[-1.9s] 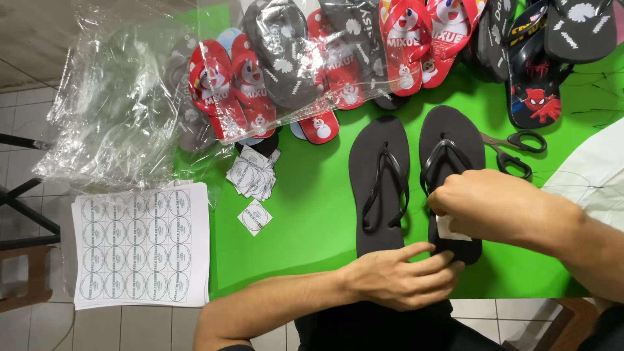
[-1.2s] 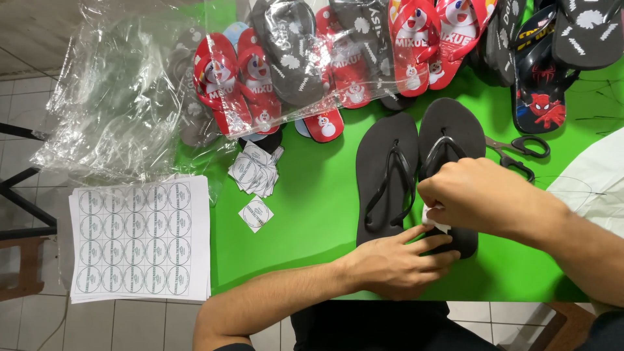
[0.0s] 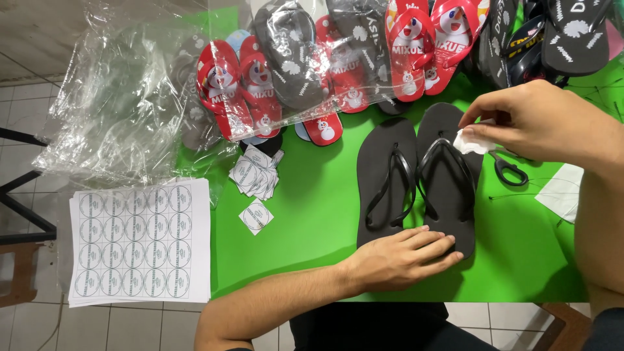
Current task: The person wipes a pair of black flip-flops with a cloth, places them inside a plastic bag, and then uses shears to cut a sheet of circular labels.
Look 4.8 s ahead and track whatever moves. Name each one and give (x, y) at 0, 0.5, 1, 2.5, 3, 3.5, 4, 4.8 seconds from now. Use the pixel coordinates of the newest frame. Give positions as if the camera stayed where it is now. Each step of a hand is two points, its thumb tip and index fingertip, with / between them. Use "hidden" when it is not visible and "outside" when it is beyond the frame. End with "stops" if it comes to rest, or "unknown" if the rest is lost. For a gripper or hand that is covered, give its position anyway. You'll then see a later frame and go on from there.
black flip-flop: (449, 181) (450, 184) (449, 183) (442, 182) (440, 179) (444, 169) (443, 181) (441, 182)
small white wiping cloth: (472, 142) (440, 160) (446, 152) (471, 201) (463, 188) (467, 234) (426, 133) (485, 175)
left hand: (429, 258)/(457, 255) (430, 248)/(451, 248) (426, 246)/(451, 245) (429, 250)/(454, 243) (429, 248)/(448, 243) (433, 252)/(440, 246) (433, 254)/(453, 244) (429, 252)/(451, 245)
right hand: (468, 131)/(467, 134) (433, 163)/(436, 157) (444, 143)/(439, 145) (485, 199)/(480, 192) (468, 187)/(477, 188) (473, 224)/(460, 231) (428, 137)/(420, 134) (493, 170)/(485, 176)

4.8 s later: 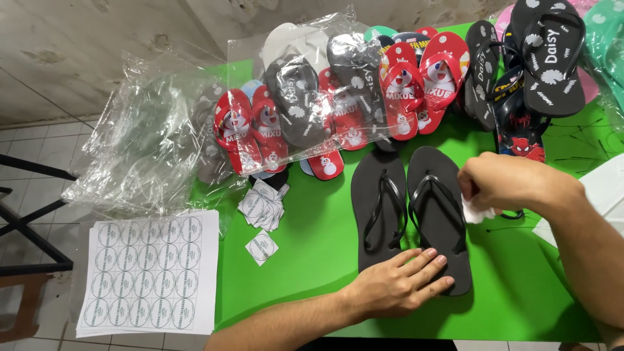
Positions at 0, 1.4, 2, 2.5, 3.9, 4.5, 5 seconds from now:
black flip-flop: (379, 214) (379, 214) (379, 214) (384, 225) (400, 236) (407, 261) (453, 345)
black flip-flop: (438, 216) (440, 215) (440, 220) (440, 220) (450, 214) (439, 222) (433, 293)
small white wiping cloth: (477, 210) (515, 182) (553, 235) stops
clear plastic bag: (307, 96) (307, 96) (307, 96) (307, 96) (331, 112) (326, 113) (353, 124)
left hand: (429, 286)/(451, 279) (433, 284)/(451, 276) (387, 224)/(391, 208) (381, 219)/(376, 212) (299, 177)/(304, 168) (291, 169)/(289, 169) (319, 188)/(320, 184)
right hand: (484, 205)/(477, 211) (522, 170)/(511, 175) (445, 242)/(432, 222) (419, 249)/(390, 211) (418, 245)/(422, 241) (429, 259)/(437, 265) (493, 326)/(495, 331)

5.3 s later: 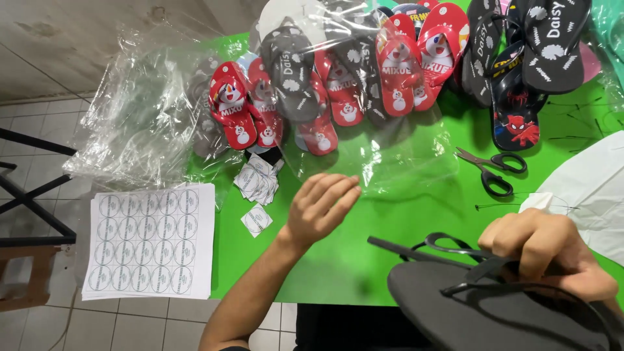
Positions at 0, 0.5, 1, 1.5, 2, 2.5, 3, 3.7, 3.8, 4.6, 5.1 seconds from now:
black flip-flop: (487, 314) (465, 304) (418, 240) (401, 205) (387, 198) (419, 205) (392, 202) (411, 190) (427, 191) (395, 183) (405, 185)
black flip-flop: (453, 258) (441, 250) (439, 201) (442, 179) (429, 182) (456, 195) (440, 184) (449, 186) (465, 182) (444, 171) (441, 162)
clear plastic bag: (366, 107) (370, 124) (360, 102) (386, 120) (377, 143) (398, 148) (405, 153) (409, 169) (418, 169) (408, 174) (414, 186)
left hand: (358, 192)/(360, 189) (344, 182)/(358, 178) (345, 177)/(376, 171) (359, 207)/(408, 198) (366, 242)/(421, 245) (397, 271)/(432, 274) (412, 287)/(437, 278) (416, 299)/(448, 300) (403, 272)/(424, 304) (386, 294)/(362, 251) (389, 298)/(367, 255)
right hand: (550, 287)/(536, 281) (498, 278)/(506, 281) (448, 235)/(440, 231) (439, 215)/(429, 205) (417, 241)/(424, 204) (441, 259)/(467, 223) (416, 253)/(425, 217) (431, 239)/(444, 201) (443, 243)/(469, 200) (408, 228)/(429, 193) (415, 227)/(444, 194)

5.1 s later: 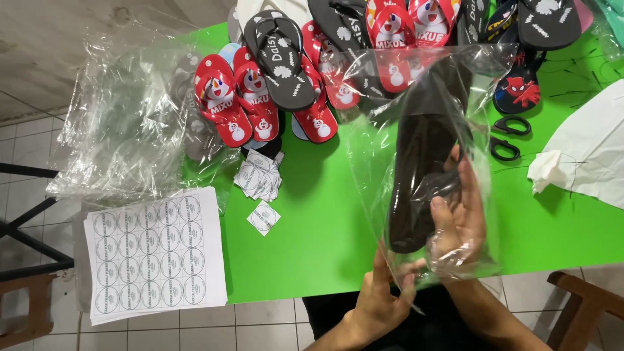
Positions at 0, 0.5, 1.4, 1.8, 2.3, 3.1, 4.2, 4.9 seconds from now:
black flip-flop: (419, 161) (387, 178) (386, 185) (384, 184) (388, 180) (386, 180) (381, 184) (380, 182)
black flip-flop: (456, 132) (421, 163) (433, 175) (430, 173) (445, 165) (441, 165) stops
clear plastic bag: (424, 161) (421, 178) (429, 180) (425, 178) (425, 173) (427, 175) (424, 180) (424, 181)
left hand: (412, 277)/(385, 237) (341, 276)/(342, 209) (370, 250)/(366, 215) (369, 252)/(367, 218) (371, 254)/(363, 214) (372, 256)/(360, 212) (374, 259)/(359, 213) (376, 267)/(361, 222)
right hand: (435, 203)/(464, 164) (423, 211)/(420, 174) (418, 207)/(401, 172) (395, 205)/(429, 161) (417, 189)/(448, 152) (400, 204)/(427, 159) (401, 234)/(404, 178) (396, 260)/(387, 202)

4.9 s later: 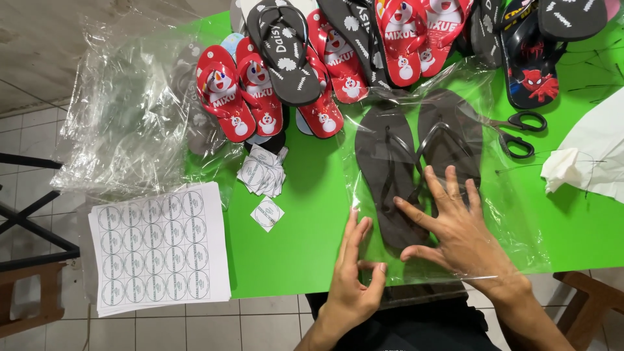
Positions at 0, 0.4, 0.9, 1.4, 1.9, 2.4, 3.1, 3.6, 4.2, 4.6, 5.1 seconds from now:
small square paper label: (267, 214) (267, 214) (280, 217) (276, 216) (284, 221) (378, 256) (420, 266) (409, 239) (408, 221) (402, 219) (403, 224)
left hand: (381, 265)/(368, 219) (281, 226)/(268, 202) (285, 225)/(275, 208) (288, 222)/(264, 203) (291, 228)/(278, 206) (392, 275)/(359, 224) (394, 268)/(404, 259) (376, 277)/(380, 271) (371, 269)/(382, 267) (389, 265)/(383, 265) (373, 266)/(373, 260)
right hand: (402, 258)/(394, 199) (418, 252)/(415, 208) (438, 241)/(429, 208) (434, 300)/(427, 273) (436, 314)/(434, 306) (437, 257)/(437, 293) (432, 279)/(413, 256) (423, 249)/(409, 226) (409, 234)/(403, 211) (417, 247)/(402, 225) (444, 316)/(415, 271)

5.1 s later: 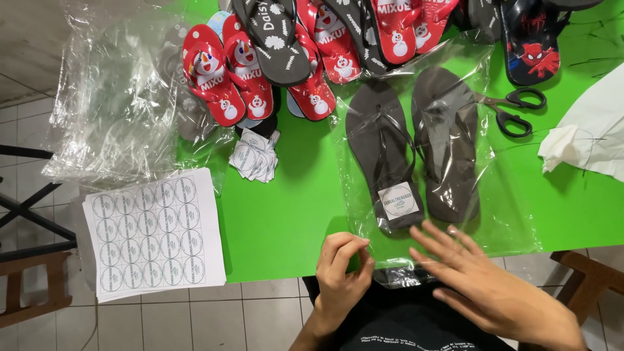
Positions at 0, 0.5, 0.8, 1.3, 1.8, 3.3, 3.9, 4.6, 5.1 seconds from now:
clear plastic bag: (427, 156) (421, 157) (419, 157) (424, 163) (425, 163) (423, 160) (424, 160) (417, 158) (414, 159)
left hand: (366, 247)/(365, 241) (357, 261)/(365, 248) (352, 263)/(355, 252) (334, 275)/(350, 270) (352, 274)/(349, 273) (352, 261)/(348, 265) (351, 257)/(346, 257) (375, 265)/(375, 260) (373, 256)/(371, 253)
right hand: (436, 295)/(406, 251) (541, 205)/(546, 192) (511, 236)/(520, 217) (540, 254)/(537, 236) (527, 265)/(521, 253) (520, 242)/(527, 251) (518, 241)/(533, 243) (497, 233)/(513, 220) (493, 252)/(507, 224)

